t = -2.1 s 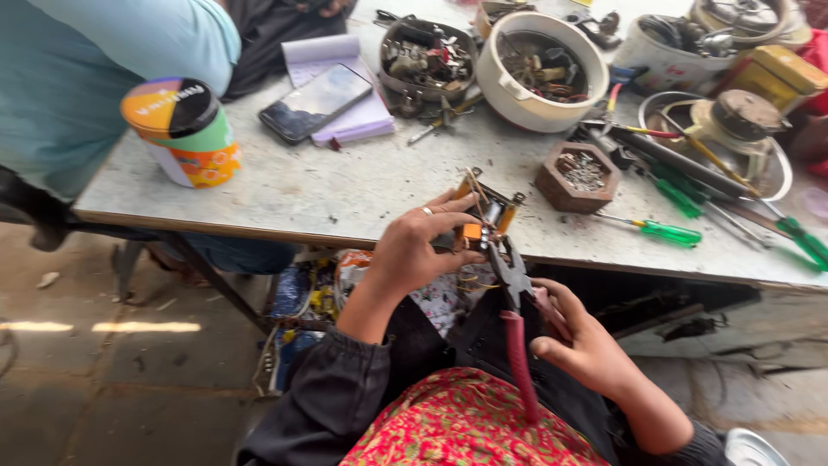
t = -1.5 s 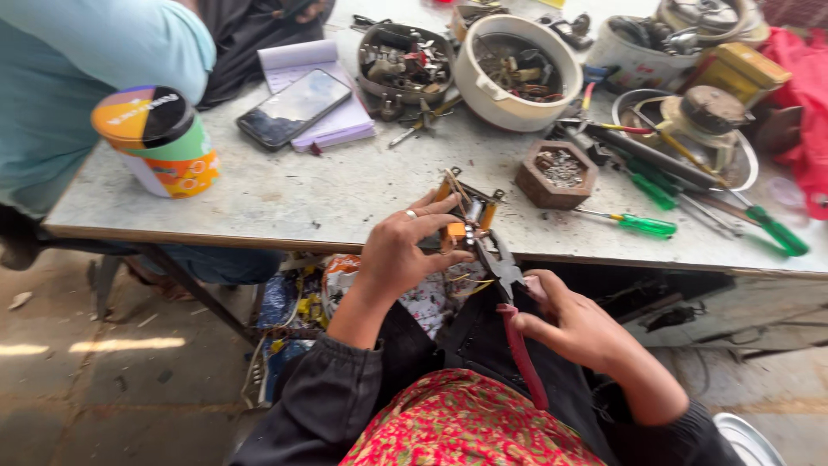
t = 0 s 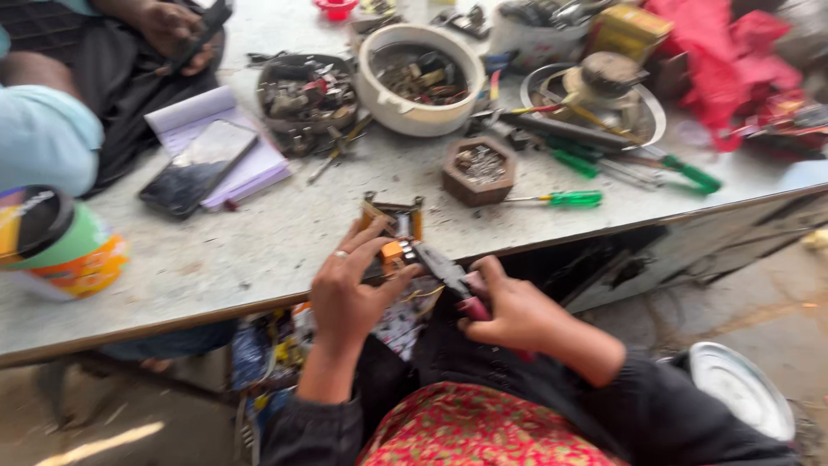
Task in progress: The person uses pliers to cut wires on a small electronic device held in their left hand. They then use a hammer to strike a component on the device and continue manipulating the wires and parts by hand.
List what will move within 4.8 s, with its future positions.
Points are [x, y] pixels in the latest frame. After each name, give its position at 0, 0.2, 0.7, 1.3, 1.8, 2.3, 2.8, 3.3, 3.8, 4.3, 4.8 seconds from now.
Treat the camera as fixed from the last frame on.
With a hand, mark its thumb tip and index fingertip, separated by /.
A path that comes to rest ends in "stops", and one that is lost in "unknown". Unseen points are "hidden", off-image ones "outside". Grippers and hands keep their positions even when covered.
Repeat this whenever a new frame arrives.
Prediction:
pliers with red and pink handles: [470, 296] [467, 298] [466, 312] [465, 311] [485, 301] [469, 314] [475, 307] [458, 303] [458, 304] [461, 301] [492, 298]
small transformer with circuit board and wires: [392, 236] [389, 235] [390, 234] [392, 233] [389, 231] [394, 229] [392, 229] [391, 238] [395, 238] [390, 236] [418, 240]
left hand: [417, 268]/[386, 239] [408, 269]/[381, 242] [411, 273]/[387, 244] [412, 278]/[388, 246] [403, 276]/[384, 242] [413, 269]/[388, 239] [416, 271]/[387, 242] [440, 307]/[429, 272] [439, 314]/[444, 286] [444, 300]/[440, 274] [466, 292]/[453, 255]
right hand: [463, 329]/[479, 272] [461, 331]/[469, 274] [471, 334]/[467, 286] [482, 328]/[465, 297] [472, 337]/[473, 282] [462, 346]/[462, 284] [466, 340]/[466, 284] [451, 335]/[452, 284] [465, 303]/[454, 286] [467, 344]/[470, 275] [521, 358]/[502, 267]

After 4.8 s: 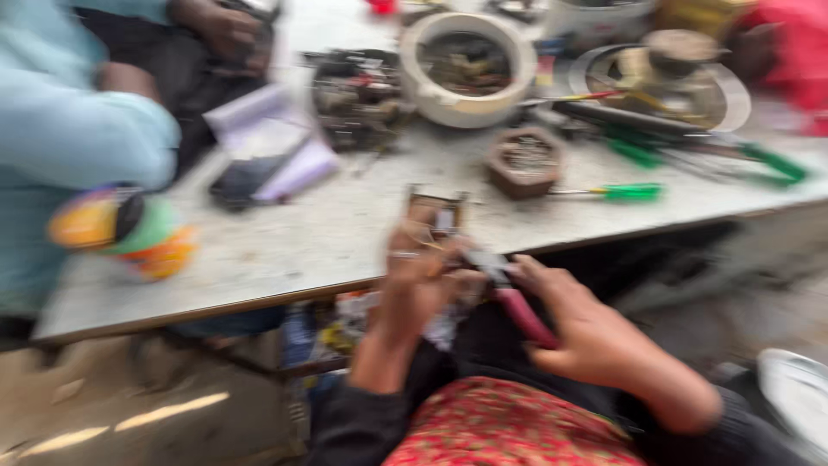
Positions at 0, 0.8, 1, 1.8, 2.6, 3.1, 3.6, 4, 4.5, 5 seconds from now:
pliers with red and pink handles: [507, 289] [491, 278] [496, 272] [501, 266] [501, 324] [522, 358] [594, 376] [651, 381] [650, 411] [653, 350]
small transformer with circuit board and wires: [435, 227] [417, 219] [417, 217] [431, 192] [405, 240] [430, 252] [509, 314] [563, 358] [538, 312] [484, 276]
left hand: [480, 281]/[470, 244] [421, 266]/[413, 227] [424, 266]/[417, 225] [435, 266]/[369, 187] [419, 283]/[367, 204] [453, 275]/[441, 253] [441, 252]/[555, 282] [532, 394]/[566, 332] [545, 332]/[548, 263] [406, 274]/[489, 237]
right hand: [534, 351]/[519, 257] [521, 337]/[500, 244] [532, 328]/[501, 238] [513, 335]/[502, 246] [535, 402]/[490, 293] [553, 415]/[522, 328] [628, 415]/[589, 338] [747, 392]/[658, 370] [686, 437]/[671, 379] [667, 380]/[651, 378]

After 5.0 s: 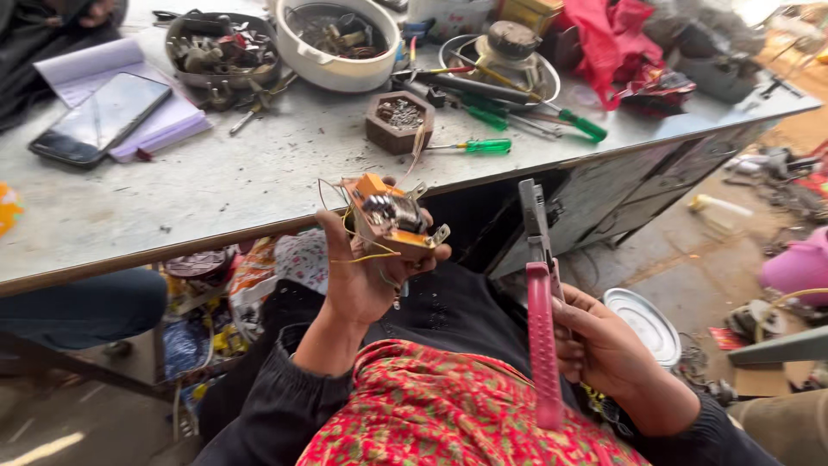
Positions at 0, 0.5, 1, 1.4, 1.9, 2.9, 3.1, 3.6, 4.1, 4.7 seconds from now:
pliers with red and pink handles: [542, 278] [584, 251] [516, 287] [515, 279] [497, 348] [503, 343] [502, 345] [504, 349] [511, 338] [531, 256]
small transformer with circuit board and wires: [392, 217] [412, 227] [397, 228] [397, 231] [387, 234] [415, 251] [414, 256] [420, 265] [422, 265] [438, 264]
left hand: [317, 218]/[395, 184] [377, 226]/[429, 209] [357, 225]/[399, 191] [350, 221]/[398, 191] [357, 234]/[395, 193] [422, 267]/[433, 212] [421, 281]/[431, 215] [434, 297]/[444, 222] [433, 276]/[446, 227] [417, 216]/[470, 246]
right hand: [554, 301]/[543, 303] [580, 296]/[550, 266] [525, 315]/[507, 304] [572, 327]/[512, 269] [588, 401]/[502, 344] [561, 384]/[495, 357] [565, 386]/[510, 374] [547, 384]/[495, 352] [551, 379]/[495, 309] [565, 265]/[520, 230]

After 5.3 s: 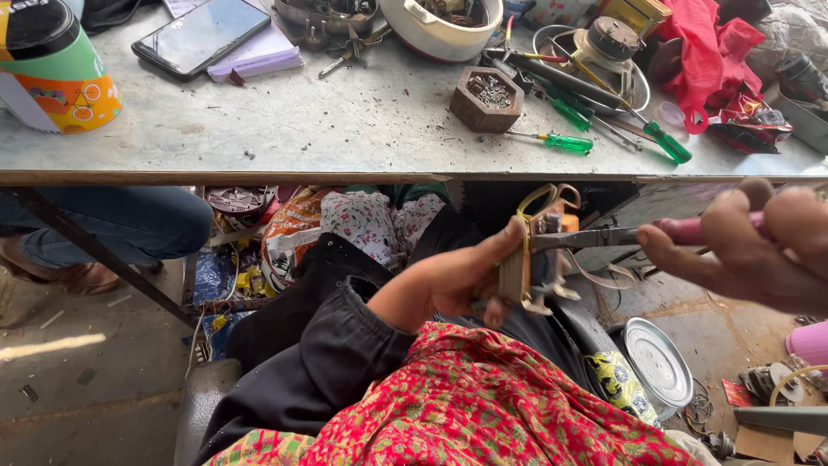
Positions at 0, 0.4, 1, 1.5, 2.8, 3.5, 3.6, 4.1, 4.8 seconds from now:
pliers with red and pink handles: [653, 236] [687, 212] [661, 203] [661, 224] [671, 262] [679, 280] [675, 280] [690, 274] [683, 297]
small transformer with circuit board and wires: [533, 259] [540, 232] [519, 218] [514, 217] [525, 242] [549, 256] [554, 254] [544, 259] [524, 249]
left hand: [510, 219]/[552, 273] [479, 215]/[514, 238] [466, 279]/[522, 151] [494, 280]/[509, 174] [464, 190]/[503, 277] [528, 276]/[525, 183] [536, 308]/[537, 194] [518, 330]/[514, 214] [485, 194]/[547, 230]
right hand: [703, 198]/[650, 235] [762, 214]/[700, 188] [701, 233]/[682, 165] [689, 260]/[676, 181] [691, 281]/[682, 217] [690, 317]/[692, 238] [688, 319]/[687, 236] [697, 319]/[701, 234] [719, 299]/[686, 271]

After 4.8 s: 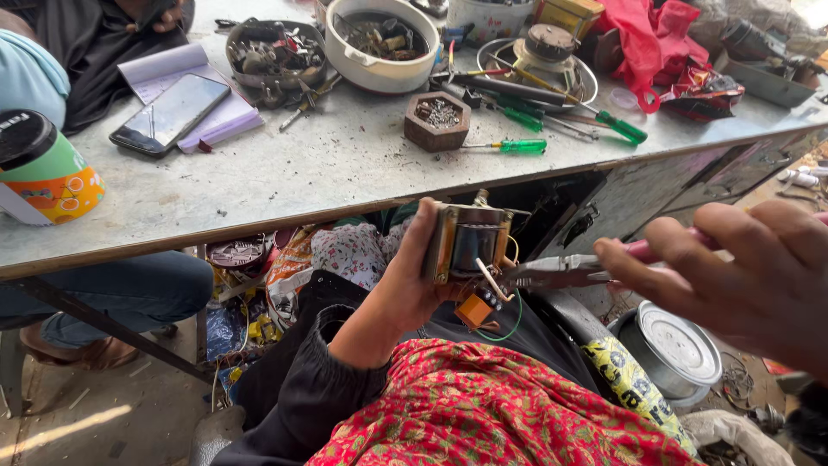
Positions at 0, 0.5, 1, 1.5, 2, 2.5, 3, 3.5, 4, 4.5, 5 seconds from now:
pliers with red and pink handles: [608, 264] [575, 196] [456, 181] [415, 162] [434, 155] stops
small transformer with circuit board and wires: [472, 246] [450, 222] [310, 185] [336, 192] [375, 204] [398, 214] [402, 213] [397, 222] [393, 232] [393, 232] [388, 240]
left hand: [425, 203]/[492, 225] [396, 186]/[482, 195] [241, 187]/[315, 147] [287, 193]/[342, 162] [361, 228]/[381, 175] [393, 254]/[395, 179] [390, 241]/[405, 182] [386, 232]/[398, 198] [377, 238]/[403, 209] [408, 232]/[432, 206] [396, 233]/[421, 209]
right hand: [645, 260]/[603, 240] [609, 190]/[570, 175] [457, 206]/[459, 162] [430, 167]/[430, 152] [422, 211]/[427, 201] [440, 224]/[444, 210] [444, 227]/[450, 212] [441, 234]/[443, 215] [443, 243]/[445, 224] [443, 251]/[448, 235] [432, 256]/[437, 237]

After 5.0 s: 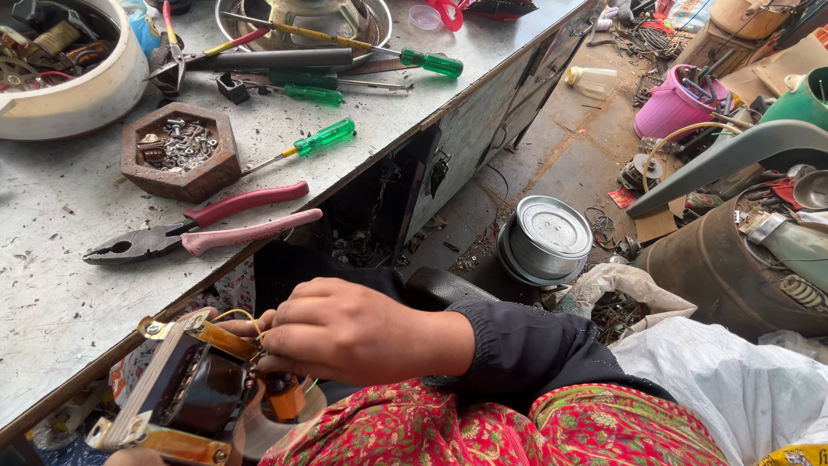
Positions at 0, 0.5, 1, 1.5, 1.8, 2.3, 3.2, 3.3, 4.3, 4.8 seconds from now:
pliers with red and pink handles: [201, 230] [201, 230] [201, 230] [201, 230] [201, 230] [210, 228] [388, 308] [397, 317] [424, 386] [390, 379]
small transformer with circuit board and wires: [188, 395] [218, 401] [255, 348] [237, 371] [189, 386] [132, 398] [133, 403] [141, 394] [220, 414] [219, 366]
left hand: [182, 407]/[236, 292] [154, 423]/[211, 308] [277, 389]/[244, 314] [141, 384]/[238, 317] [57, 416]/[183, 314] outside/[148, 324] [120, 325]/[258, 247] [112, 326]/[255, 246] outside/[258, 317] [279, 375]/[151, 389]
right hand: [269, 380]/[265, 348] [314, 398]/[283, 386] [325, 345]/[294, 322] [288, 322]/[297, 321] [287, 305]/[293, 294] [247, 213]/[240, 199] [393, 333]/[368, 290] [403, 350]/[375, 296] [437, 407]/[414, 338] [406, 385]/[390, 337]

